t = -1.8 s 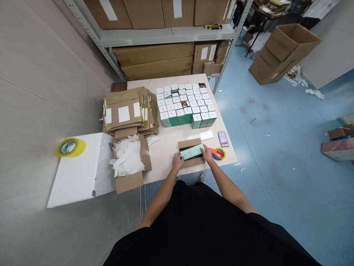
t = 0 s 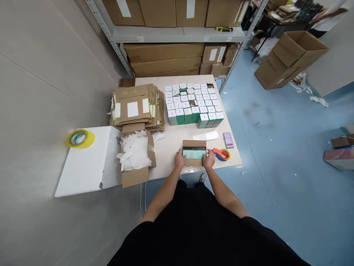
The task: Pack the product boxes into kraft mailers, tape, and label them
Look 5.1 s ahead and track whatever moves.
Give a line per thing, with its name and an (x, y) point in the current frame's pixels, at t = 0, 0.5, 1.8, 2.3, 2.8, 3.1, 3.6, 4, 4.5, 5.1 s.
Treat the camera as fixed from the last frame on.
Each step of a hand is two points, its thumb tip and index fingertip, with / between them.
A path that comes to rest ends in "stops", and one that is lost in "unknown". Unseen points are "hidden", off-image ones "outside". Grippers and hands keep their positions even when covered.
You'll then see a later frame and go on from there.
small kraft mailer box: (194, 154) (195, 152) (170, 166) (167, 167) (171, 165) (180, 159) (196, 152) stops
mint green product box: (194, 154) (194, 152) (168, 171) (164, 173) (172, 167) (181, 161) (194, 154) stops
piece of white padding wrap: hidden hidden hidden (139, 156) (144, 152) (173, 149) (199, 147) (195, 152) stops
left hand: (184, 156)/(181, 148) (191, 162)/(188, 155) (167, 181)/(170, 179) (165, 182)/(167, 180) (169, 177)/(172, 175) (177, 171)/(179, 169) (191, 161)/(192, 159) (191, 160)/(189, 150) (199, 154)/(197, 155) (183, 167)/(185, 156)
right hand: (204, 154)/(206, 151) (205, 151)/(207, 145) (149, 166)/(142, 156) (137, 160)/(137, 161) (148, 151)/(146, 153) (181, 150)/(176, 147) (207, 152)/(202, 148) (201, 161)/(197, 155) (211, 156)/(209, 151) (208, 164)/(206, 158)

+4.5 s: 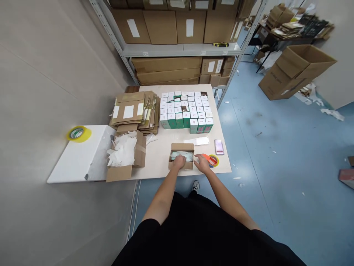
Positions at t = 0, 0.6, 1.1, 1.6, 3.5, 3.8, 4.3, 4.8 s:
orange and blue tape dispenser: (211, 160) (211, 160) (211, 160) (211, 160) (194, 151) (185, 154) stops
left hand: (185, 158)/(184, 159) (168, 170)/(172, 159) (172, 159)/(171, 154) (173, 151)/(172, 146) (174, 156)/(171, 153) (174, 155)/(171, 152) (179, 146)/(180, 143) (180, 147)/(180, 147)
right hand: (195, 161)/(194, 156) (193, 169)/(192, 163) (191, 158)/(194, 157) (192, 159)/(195, 159) (189, 155)/(193, 148) (183, 158)/(185, 153) (181, 159)/(184, 155) (182, 158)/(184, 156)

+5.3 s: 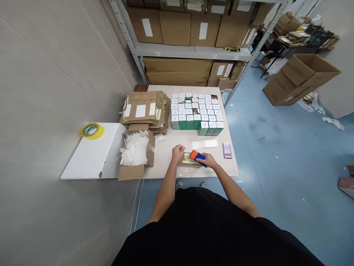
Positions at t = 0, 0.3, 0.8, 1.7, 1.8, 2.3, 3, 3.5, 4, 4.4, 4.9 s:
small kraft mailer box: (191, 160) (191, 160) (191, 160) (192, 160) (192, 160) (192, 159) (192, 160) (190, 157) (182, 157) (194, 158) (196, 156)
orange and blue tape dispenser: (198, 157) (199, 159) (193, 158) (193, 158) (194, 158) (207, 159) (213, 162) (208, 158) (182, 153) (197, 154) (220, 161)
left hand: (183, 147)/(185, 149) (175, 151)/(177, 152) (174, 157)/(176, 157) (183, 166)/(185, 151) (183, 166)/(185, 152) (184, 164)/(184, 153) (185, 155)/(181, 153) (181, 152)/(181, 155) (178, 148)/(179, 150) (190, 150)/(191, 154) (190, 150)/(191, 155)
right hand: (197, 159)/(200, 160) (196, 160)/(200, 160) (190, 157)/(198, 157) (190, 158)/(196, 156) (190, 158)/(197, 156) (204, 159)/(211, 157) (210, 160)/(216, 162) (206, 157)/(212, 160) (181, 151)/(188, 150) (194, 154)/(200, 152) (216, 159)/(224, 161)

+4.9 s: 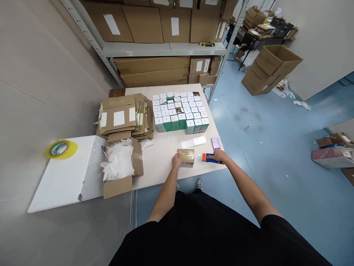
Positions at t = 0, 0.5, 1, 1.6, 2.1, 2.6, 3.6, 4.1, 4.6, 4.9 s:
small kraft mailer box: (186, 157) (174, 159) (179, 160) (186, 158) (187, 158) (174, 159) (177, 156) stops
orange and blue tape dispenser: (209, 157) (180, 157) (179, 159) (190, 155) (208, 155) (183, 155) (182, 154) (193, 151) (196, 153) (195, 155)
left hand: (179, 152)/(181, 156) (162, 150)/(162, 151) (168, 156)/(168, 155) (176, 154)/(174, 154) (176, 154)/(174, 154) (164, 155)/(161, 157) unknown
right hand: (206, 156)/(213, 157) (178, 156)/(185, 155) (176, 159)/(182, 156) (189, 156)/(196, 154) (206, 155)/(212, 155) (182, 155)/(190, 156) (180, 154)/(187, 151) (192, 153)/(200, 150) (195, 153)/(201, 152) (194, 155)/(198, 155)

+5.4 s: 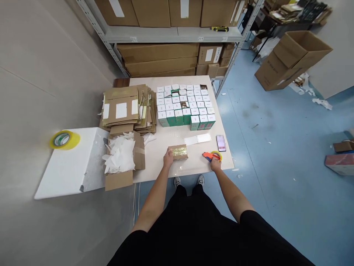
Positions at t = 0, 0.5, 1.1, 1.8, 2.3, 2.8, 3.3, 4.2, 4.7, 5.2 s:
white shipping label: (191, 140) (191, 140) (191, 140) (191, 140) (193, 139) (192, 140) (193, 142) (194, 136) (189, 133) (187, 139)
left hand: (170, 150)/(171, 148) (171, 150)/(172, 149) (171, 161)/(170, 152) (171, 158)/(171, 159) (189, 142)/(188, 138) (191, 144)/(189, 139) (191, 146)/(190, 143) (192, 133)/(190, 135) (187, 133)/(185, 134) (187, 143)/(186, 144)
right hand: (209, 160)/(211, 159) (185, 154)/(184, 150) (184, 156)/(184, 154) (196, 144)/(198, 137) (202, 144)/(200, 138) (202, 150)/(199, 142) (203, 148)/(200, 142) (202, 133)/(201, 135) (205, 134)/(203, 128) (189, 142)/(190, 144)

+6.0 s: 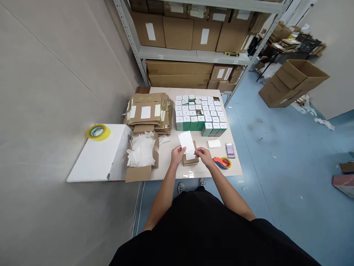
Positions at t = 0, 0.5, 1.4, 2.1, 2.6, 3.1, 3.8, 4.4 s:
white shipping label: (186, 143) (189, 142) (200, 139) (216, 143) (221, 140) (201, 137) (244, 146) (227, 146)
label backing paper: hidden hidden hidden hidden (227, 138) (243, 144) hidden hidden
left hand: (186, 147)/(186, 150) (190, 147)/(189, 149) (198, 144)/(193, 139) (216, 141)/(215, 143) (219, 139)/(217, 143) (201, 135)/(201, 139) (248, 144)/(245, 146) (228, 143)/(225, 142)
right hand: (195, 151)/(195, 152) (198, 151)/(198, 152) (206, 146)/(206, 148) (220, 143)/(219, 144) (230, 141)/(229, 144) (247, 147)/(248, 147) (259, 149)/(254, 152) (233, 143)/(232, 145)

